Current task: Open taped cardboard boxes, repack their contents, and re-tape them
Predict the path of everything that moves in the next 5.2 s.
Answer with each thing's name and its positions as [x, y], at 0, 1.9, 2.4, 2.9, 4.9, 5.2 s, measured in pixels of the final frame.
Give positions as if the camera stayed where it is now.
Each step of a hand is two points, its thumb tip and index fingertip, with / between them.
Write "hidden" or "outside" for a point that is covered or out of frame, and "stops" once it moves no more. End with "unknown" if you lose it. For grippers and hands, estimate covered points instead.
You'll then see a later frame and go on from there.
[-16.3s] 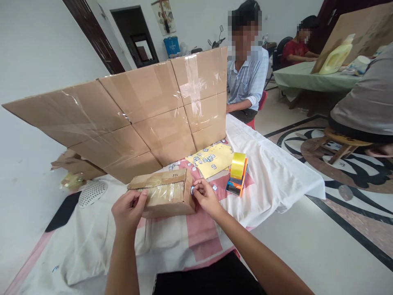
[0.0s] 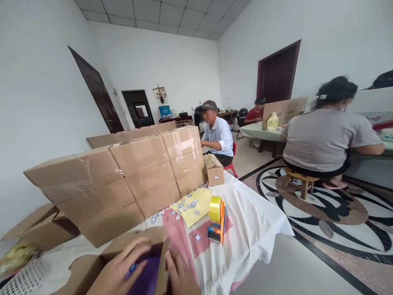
cardboard box with torn, tape-covered flaps: [126, 266] [139, 274] [139, 271] [139, 276] [148, 277] [144, 278]
purple tissue pack: [140, 275] [145, 260] stops
right hand: [164, 290]/[163, 253] outside/[165, 266] outside/[165, 270] outside/[166, 266] outside/[166, 273] outside/[164, 269]

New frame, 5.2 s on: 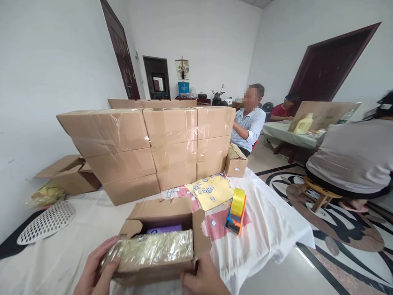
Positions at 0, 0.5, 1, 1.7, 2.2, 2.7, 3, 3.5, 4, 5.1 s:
cardboard box with torn, tape-covered flaps: [160, 244] [161, 238] [161, 237] [167, 230] [165, 243] [165, 230] [169, 221] [166, 229] [168, 222] [171, 224]
left hand: [118, 253]/[117, 242] [118, 254]/[122, 247] [123, 247]/[127, 249] [147, 250]/[149, 234] unknown
right hand: [185, 278]/[183, 244] [183, 275]/[180, 252] [200, 241]/[190, 227] [195, 213]/[195, 194] [199, 212]/[195, 198] [187, 216]/[191, 190] [184, 219]/[195, 190] [194, 203]/[192, 201] [190, 201]/[189, 197] [182, 215]/[178, 205]

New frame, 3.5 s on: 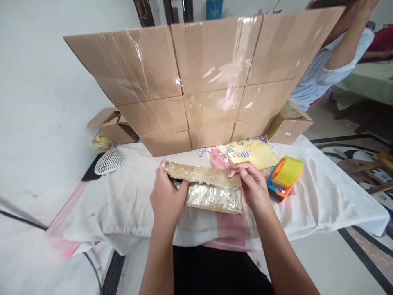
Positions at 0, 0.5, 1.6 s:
left hand: [184, 175]/[165, 158] [188, 186]/[192, 176] [194, 183]/[197, 169]
right hand: [240, 169]/[235, 166] [231, 165]/[230, 160] [223, 178]/[218, 168]

